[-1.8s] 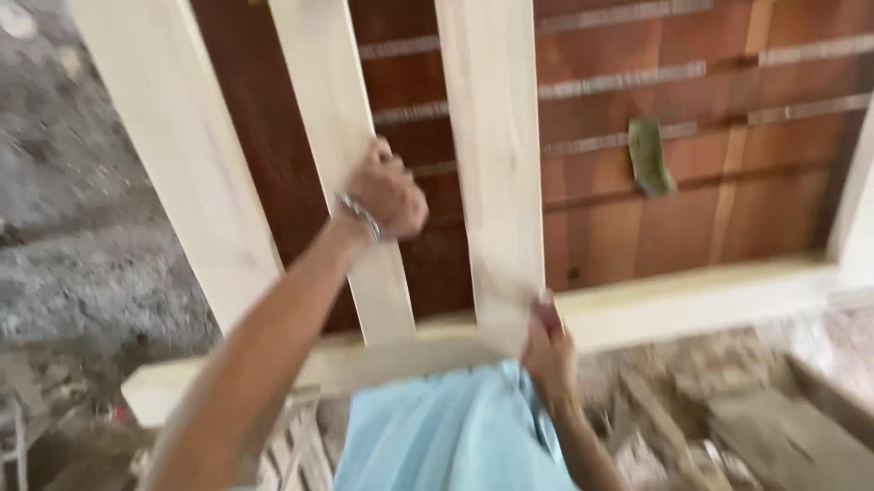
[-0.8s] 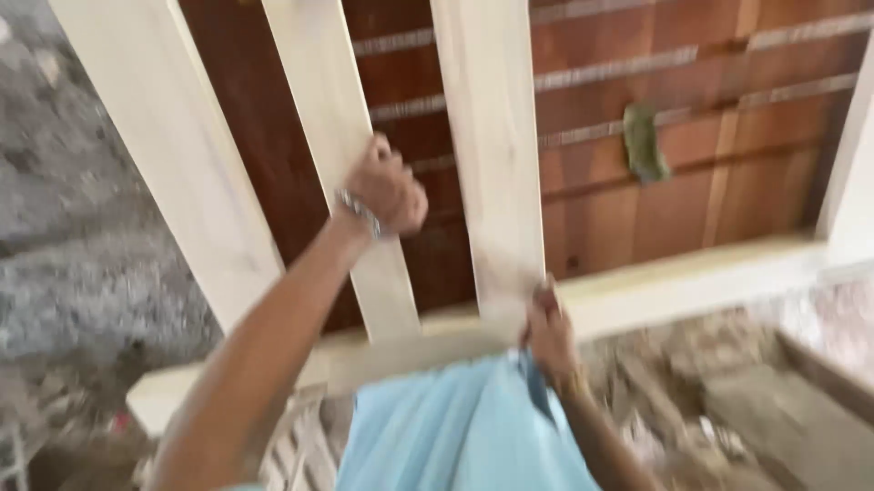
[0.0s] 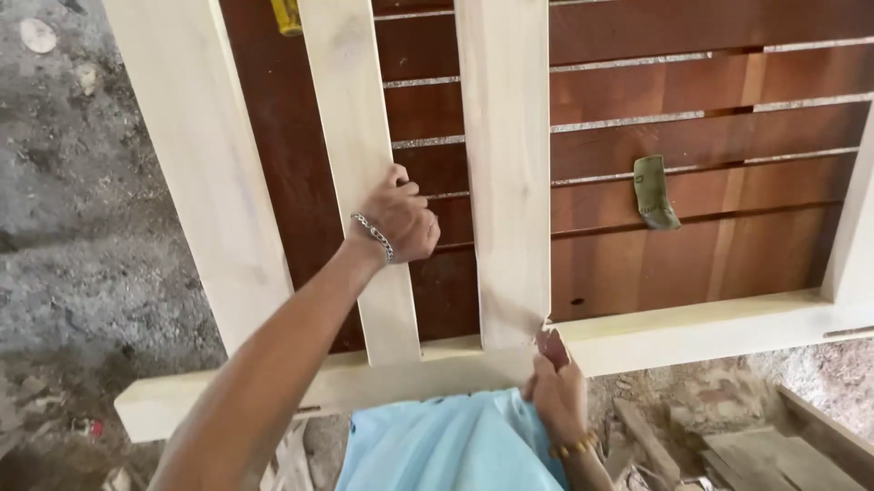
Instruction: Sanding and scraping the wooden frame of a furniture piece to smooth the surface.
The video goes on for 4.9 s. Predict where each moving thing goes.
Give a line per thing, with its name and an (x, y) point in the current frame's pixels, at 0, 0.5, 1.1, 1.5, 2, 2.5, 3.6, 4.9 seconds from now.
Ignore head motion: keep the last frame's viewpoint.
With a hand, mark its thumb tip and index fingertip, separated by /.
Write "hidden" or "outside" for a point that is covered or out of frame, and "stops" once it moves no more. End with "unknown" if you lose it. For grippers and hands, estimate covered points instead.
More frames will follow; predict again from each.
maroon sandpaper with tan backing: (552, 346) (547, 345) (713, 353) (635, 374) (589, 346) (556, 337) (546, 346) (556, 328)
left hand: (422, 208)/(399, 229) (438, 210)/(417, 224) (483, 232)/(474, 235) (552, 342)/(553, 339) (574, 242)/(589, 236) (551, 171)/(552, 166) (565, 182)/(556, 160) (570, 173)/(544, 170)
right hand: (541, 344)/(539, 334) (538, 342)/(552, 312) (694, 363)/(669, 367) (626, 386)/(632, 358) (588, 347)/(566, 355) (545, 336)/(533, 325) (538, 349)/(533, 334) (554, 336)/(554, 304)

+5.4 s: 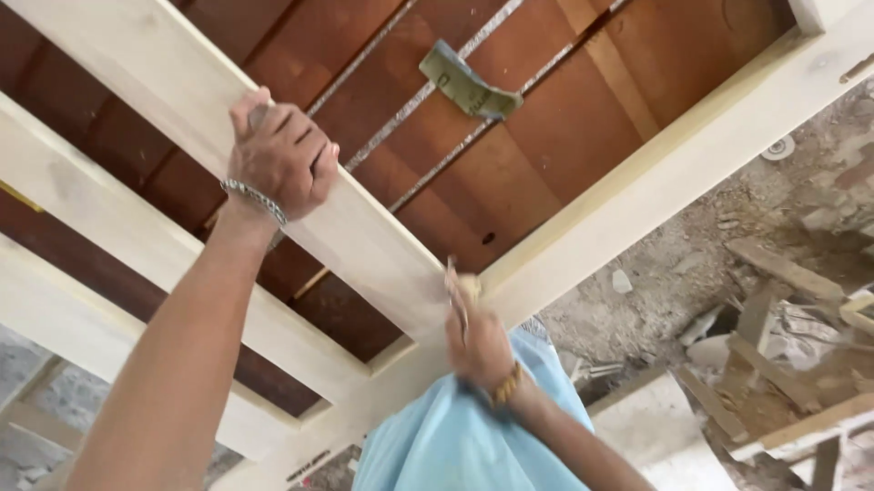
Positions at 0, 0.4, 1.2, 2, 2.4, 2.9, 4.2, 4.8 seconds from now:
maroon sandpaper with tan backing: (457, 297) (474, 322) (456, 314) (451, 318) (449, 336) (460, 341) (449, 336) (458, 292)
left hand: (332, 146)/(319, 152) (317, 139)/(306, 147) (307, 157)/(297, 167) (314, 162)/(307, 176) (306, 140)/(298, 155) (314, 138)/(304, 155) (303, 131)/(298, 142) (323, 160)/(316, 169)
right hand: (452, 313)/(451, 279) (466, 318)/(462, 305) (454, 328)/(443, 304) (443, 327)/(436, 319) (438, 340)/(437, 310) (450, 350)/(449, 315) (444, 352)/(438, 312) (448, 302)/(451, 303)

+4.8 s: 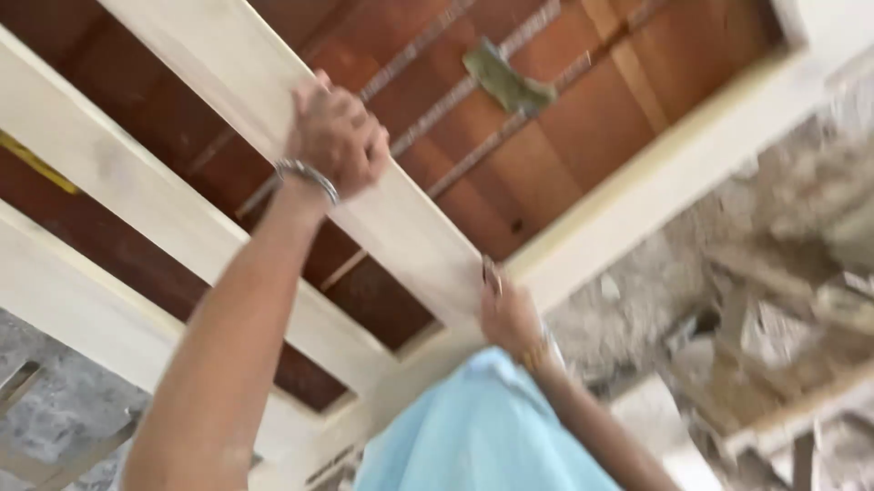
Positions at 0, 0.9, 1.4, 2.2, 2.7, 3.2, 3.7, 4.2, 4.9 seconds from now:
maroon sandpaper with tan backing: (492, 278) (517, 323) (535, 230) (689, 191) (631, 251) (551, 246) (509, 260) (525, 281) (519, 256)
left hand: (378, 142)/(366, 153) (386, 130)/(373, 128) (459, 200)/(462, 194) (497, 274)/(501, 267) (592, 269)/(562, 224) (533, 261)/(562, 253) (492, 280)/(481, 266) (515, 308)/(513, 298) (503, 283)/(494, 276)
right hand: (484, 287)/(483, 290) (513, 326)/(509, 298) (534, 254)/(527, 221) (694, 207)/(672, 188) (653, 246)/(620, 228) (636, 202)/(653, 184) (652, 196)/(648, 200) (661, 200)/(656, 205) (663, 202)/(661, 203)

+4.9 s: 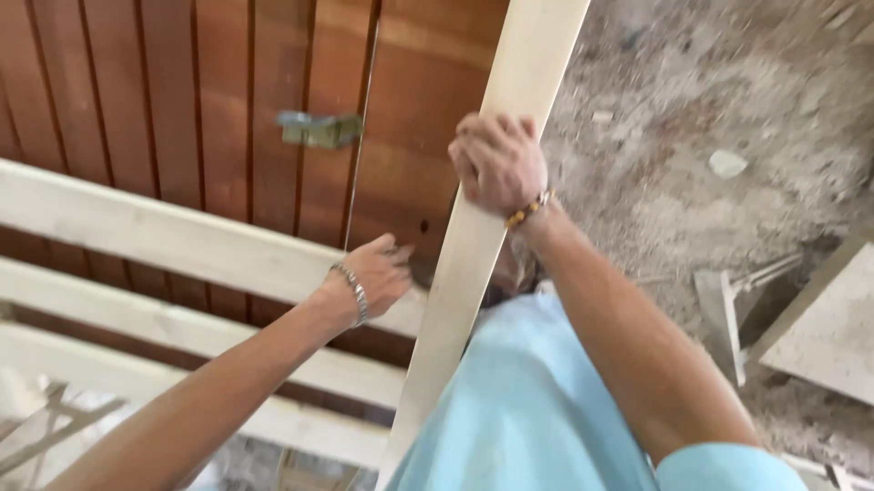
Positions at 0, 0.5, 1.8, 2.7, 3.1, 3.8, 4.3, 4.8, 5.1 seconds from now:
maroon sandpaper with tan backing: (404, 254) (393, 249) (390, 255) (401, 271) (409, 273) (343, 220) (319, 318) (338, 290) (389, 288)
left hand: (394, 287)/(389, 283) (387, 278)/(385, 272) (380, 273)/(399, 264) (392, 287)/(398, 282) (406, 295)/(402, 295) (347, 252)/(342, 248) (303, 315)/(306, 301) (341, 296)/(323, 293) (397, 289)/(393, 280)
right hand: (456, 147)/(457, 147) (452, 149)/(457, 151) (454, 143)/(459, 147) (448, 148)/(454, 152) (451, 144)/(454, 150) (451, 152)/(455, 160) (321, 334)/(313, 302) (360, 296)/(346, 292) (402, 283)/(367, 277)

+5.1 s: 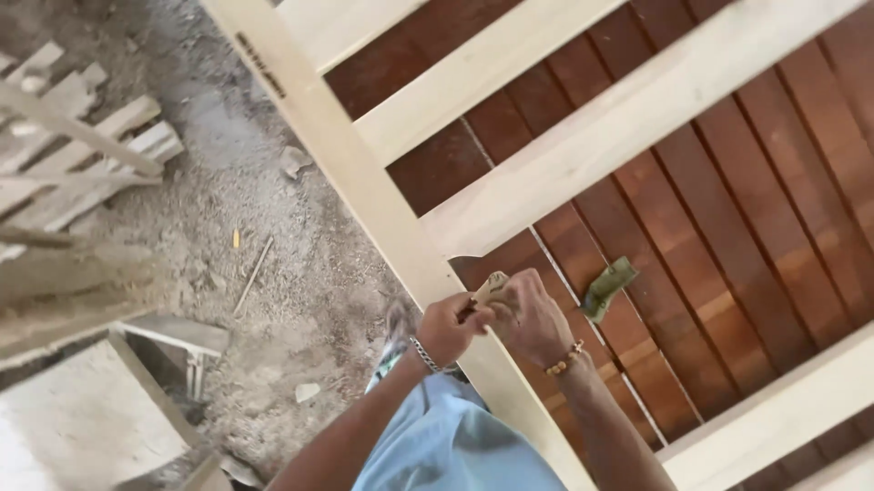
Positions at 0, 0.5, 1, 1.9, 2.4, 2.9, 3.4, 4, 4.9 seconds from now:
maroon sandpaper with tan backing: (488, 296) (493, 264) (473, 256) (488, 253) (476, 255) (471, 250) (467, 258) (468, 257) (461, 259)
left hand: (488, 311)/(490, 303) (405, 235)/(364, 220) (364, 182)/(326, 182) (369, 187)/(332, 184) (367, 188)/(330, 188) (365, 187)/(327, 184) (367, 185)/(332, 182) (370, 183)/(333, 182) (378, 184)/(338, 187)
right hand: (484, 311)/(509, 288) (472, 264)/(485, 262) (456, 246)/(463, 256) (472, 247)/(488, 256) (456, 248)/(466, 254) (450, 243)/(456, 247) (456, 250)/(458, 255) (461, 246)/(461, 249) (459, 245)/(464, 249)

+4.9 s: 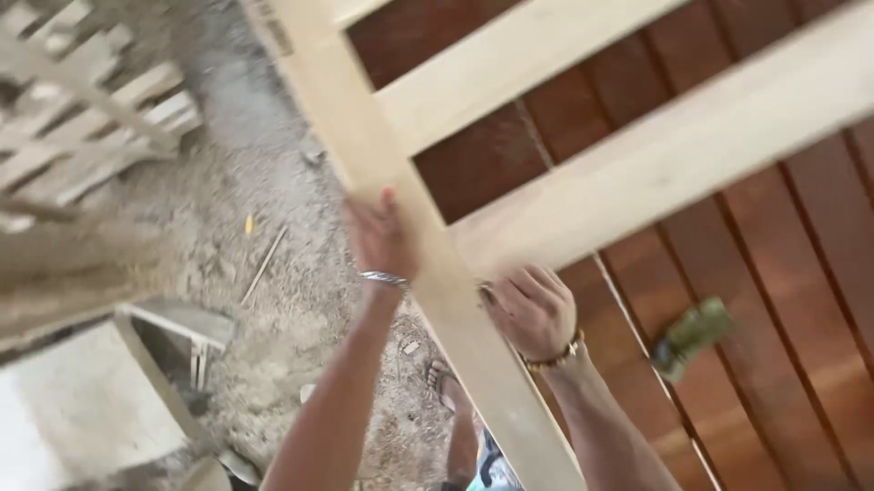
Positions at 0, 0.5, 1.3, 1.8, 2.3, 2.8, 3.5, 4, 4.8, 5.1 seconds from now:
maroon sandpaper with tan backing: (488, 293) (742, 247) stops
dark sandpaper with olive green backing: (691, 338) (691, 338) (487, 318) (477, 324) (477, 334) (477, 332) (480, 319) (485, 325) (490, 330) (508, 345)
left hand: (386, 187)/(336, 186) (486, 282)/(439, 210) (551, 238)/(626, 190) (620, 55)/(669, 5) (626, 25)/outside (626, 15)/outside (629, 21)/outside (629, 12)/outside (622, 23)/outside (623, 21)/outside
right hand: (488, 281)/(495, 286) (829, 330)/(855, 346) (498, 310)/(493, 306) (459, 304)/(497, 313) (476, 297)/(481, 318) (476, 309)/(473, 311) (503, 301)/(506, 294) (506, 310)/(493, 310) (504, 325)/(491, 322) (501, 344)/(497, 334)

